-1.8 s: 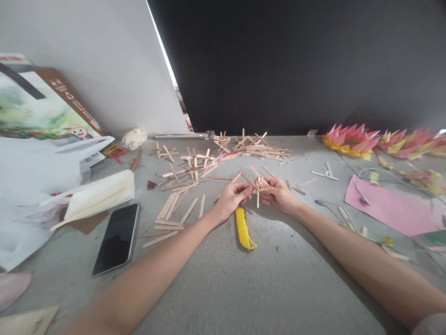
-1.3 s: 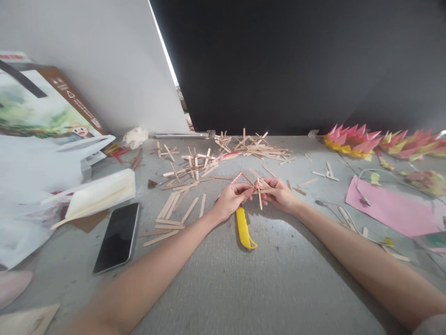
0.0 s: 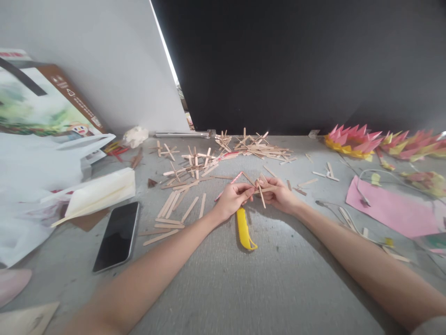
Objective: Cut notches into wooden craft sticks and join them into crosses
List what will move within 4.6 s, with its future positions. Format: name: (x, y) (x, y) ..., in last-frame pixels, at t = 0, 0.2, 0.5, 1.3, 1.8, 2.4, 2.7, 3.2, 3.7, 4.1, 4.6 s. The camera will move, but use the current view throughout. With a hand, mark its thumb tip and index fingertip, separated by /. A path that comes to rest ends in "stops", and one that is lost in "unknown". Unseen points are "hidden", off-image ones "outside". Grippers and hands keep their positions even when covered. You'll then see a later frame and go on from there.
wooden craft stick cross: (261, 192) (258, 190) (247, 177) (248, 180) (248, 180) (248, 180) (246, 181) (252, 197) (252, 197) (251, 197) (249, 194)
wooden craft stick: (263, 184) (263, 185) (261, 191) (261, 189) (260, 189) (260, 188) (275, 178) (256, 174) (258, 179) (254, 185) (254, 187)
left hand: (257, 190)/(256, 194) (254, 186)/(254, 190) (244, 178)/(244, 181) (252, 184)/(252, 183) (250, 185)/(251, 184) (248, 182)/(247, 183) (247, 180)/(245, 185) (255, 191)/(249, 196) (255, 192)/(248, 196) (254, 191)/(247, 196) (251, 185)/(252, 192)
right hand: (258, 182)/(260, 189) (260, 179)/(258, 183) (258, 188)/(262, 193) (261, 189)/(255, 183) (267, 192)/(253, 183) (259, 192)/(254, 185) (275, 175)/(267, 182) (260, 181)/(251, 173) (263, 180)/(269, 192) (259, 184)/(269, 195) (258, 183)/(263, 192)

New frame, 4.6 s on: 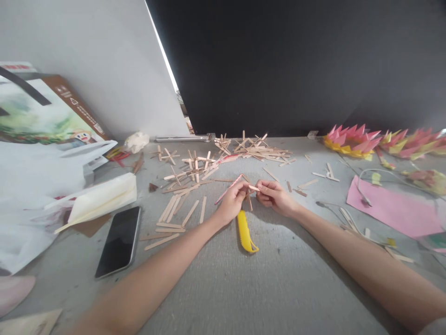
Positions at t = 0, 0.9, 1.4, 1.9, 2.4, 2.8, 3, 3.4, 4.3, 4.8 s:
wooden craft stick cross: (249, 196) (249, 194) (248, 195) (249, 195) (249, 195) (250, 185) (251, 186) stops
wooden craft stick: (254, 189) (252, 184) (252, 185) (249, 186) (248, 187) (257, 179) (257, 178) (264, 178) (259, 180) (256, 184)
left hand: (251, 187)/(252, 194) (256, 190)/(251, 191) (257, 192)/(251, 193) (257, 192)/(252, 193) (255, 192)/(250, 193) (255, 191)/(245, 179) (248, 184)/(247, 180) (253, 188)/(254, 197) (254, 188)/(256, 195) (251, 189)/(257, 192)
right hand: (258, 186)/(263, 195) (258, 184)/(260, 194) (257, 184)/(260, 195) (256, 185)/(260, 195) (255, 186)/(258, 195) (264, 179)/(264, 188) (265, 179)/(266, 187) (266, 177)/(267, 187) (262, 181)/(265, 191) (260, 184)/(263, 194)

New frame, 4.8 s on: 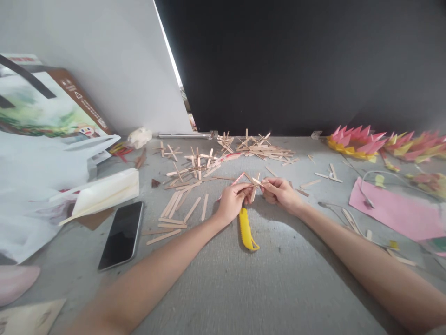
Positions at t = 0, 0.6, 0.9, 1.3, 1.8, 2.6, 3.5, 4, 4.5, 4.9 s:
left hand: (253, 188)/(259, 191) (255, 189)/(260, 191) (249, 181)/(249, 180) (258, 188)/(252, 178) (258, 188)/(257, 182) (259, 189)/(253, 182) (259, 188)/(248, 174) (259, 188)/(249, 175) (263, 195)/(250, 172) (256, 186)/(254, 174)
right hand: (262, 182)/(265, 192) (262, 183)/(261, 193) (267, 176)/(265, 185) (264, 179)/(262, 186) (262, 180)/(260, 186) (260, 184)/(258, 185) (261, 184)/(260, 185) (262, 183)/(260, 185) (261, 187)/(257, 189) (263, 187)/(257, 189)

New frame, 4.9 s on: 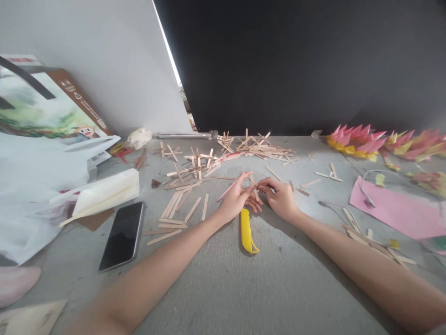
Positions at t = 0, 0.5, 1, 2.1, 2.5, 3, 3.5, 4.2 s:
left hand: (256, 186)/(254, 174) (256, 186)/(255, 175) (257, 189)/(250, 170) (254, 194)/(255, 174) (255, 196)/(256, 177) (255, 200)/(257, 177) stops

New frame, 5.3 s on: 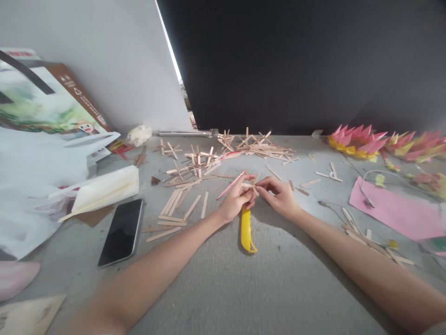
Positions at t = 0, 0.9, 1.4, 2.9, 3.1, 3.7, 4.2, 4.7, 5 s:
left hand: (258, 192)/(257, 180) (255, 184)/(253, 184) (257, 186)/(254, 187) (255, 188)/(251, 189) (254, 182)/(248, 189) (255, 182)/(251, 186) (254, 183)/(253, 183) (254, 182)/(251, 184) (253, 183)/(248, 184)

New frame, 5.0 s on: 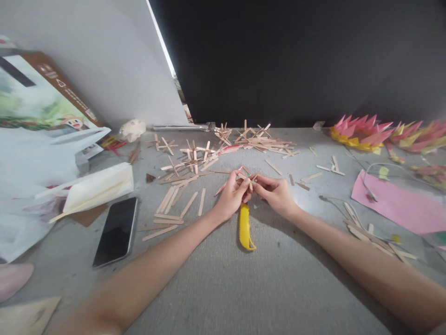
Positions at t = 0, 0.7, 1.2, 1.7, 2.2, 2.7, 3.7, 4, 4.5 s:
left hand: (251, 179)/(246, 180) (252, 179)/(247, 183) (250, 180)/(244, 183) (250, 179)/(251, 171) (251, 180)/(254, 171) (251, 180)/(255, 173) (252, 181)/(254, 172) (251, 181)/(255, 173) (253, 183)/(256, 175)
right hand: (252, 184)/(248, 187) (252, 185)/(249, 189) (252, 185)/(252, 192) (253, 185)/(249, 190) (253, 186)/(251, 193) (253, 188)/(250, 193) (253, 189)/(249, 193) (253, 190)/(249, 194) (252, 190)/(251, 196)

